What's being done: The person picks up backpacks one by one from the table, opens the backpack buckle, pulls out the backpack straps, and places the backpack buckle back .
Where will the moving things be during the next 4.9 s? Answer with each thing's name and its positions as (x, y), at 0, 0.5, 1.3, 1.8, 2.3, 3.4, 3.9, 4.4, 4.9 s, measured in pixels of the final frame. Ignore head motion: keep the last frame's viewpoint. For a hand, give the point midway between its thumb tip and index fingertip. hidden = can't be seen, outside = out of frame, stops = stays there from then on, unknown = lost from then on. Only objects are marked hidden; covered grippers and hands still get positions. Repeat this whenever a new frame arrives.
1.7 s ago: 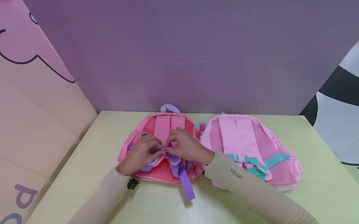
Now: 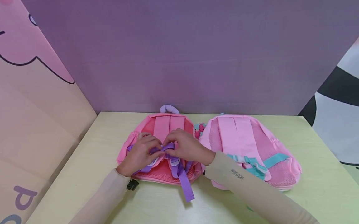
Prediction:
right hand: (172, 149) (174, 147) (172, 149) (174, 148) (173, 149) (175, 150) (177, 147) (182, 138) (192, 146)

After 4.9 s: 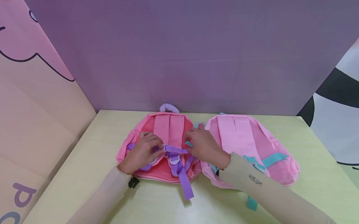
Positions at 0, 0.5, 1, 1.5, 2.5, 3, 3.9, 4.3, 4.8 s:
right hand: (192, 145) (175, 150) (173, 148) (173, 147) (173, 146) (175, 146) stops

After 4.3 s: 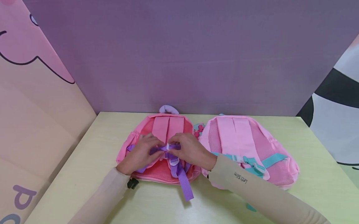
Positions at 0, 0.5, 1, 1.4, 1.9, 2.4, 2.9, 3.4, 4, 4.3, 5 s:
right hand: (176, 147) (177, 148) (177, 147) (178, 148) (179, 147) (180, 147) (181, 146) (181, 146) (183, 146) stops

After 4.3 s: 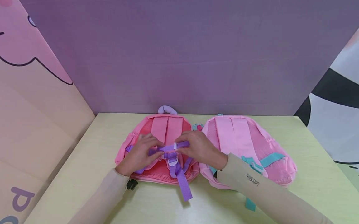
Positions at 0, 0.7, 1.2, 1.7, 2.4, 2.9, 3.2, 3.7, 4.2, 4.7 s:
coral pink backpack with purple straps: (159, 151) (159, 150) (159, 150) (159, 151) (159, 150) (159, 150) (158, 150) (155, 151) (146, 152) (146, 152)
left hand: (172, 150) (173, 150) (172, 150) (172, 150) (174, 152) (161, 148) (144, 143) (135, 146) (126, 146) (147, 143)
right hand: (183, 146) (184, 145) (188, 145) (190, 144) (193, 147) (191, 149) (190, 150) (189, 152) (181, 152) (179, 150)

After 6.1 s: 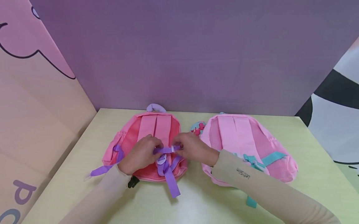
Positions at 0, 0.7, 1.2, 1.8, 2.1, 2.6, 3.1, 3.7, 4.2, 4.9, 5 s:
left hand: (171, 151) (170, 148) (178, 145) (197, 146) (216, 151) (238, 158) (241, 154) (240, 154) stops
right hand: (180, 149) (185, 146) (216, 141) (250, 158) (249, 157) (245, 156) stops

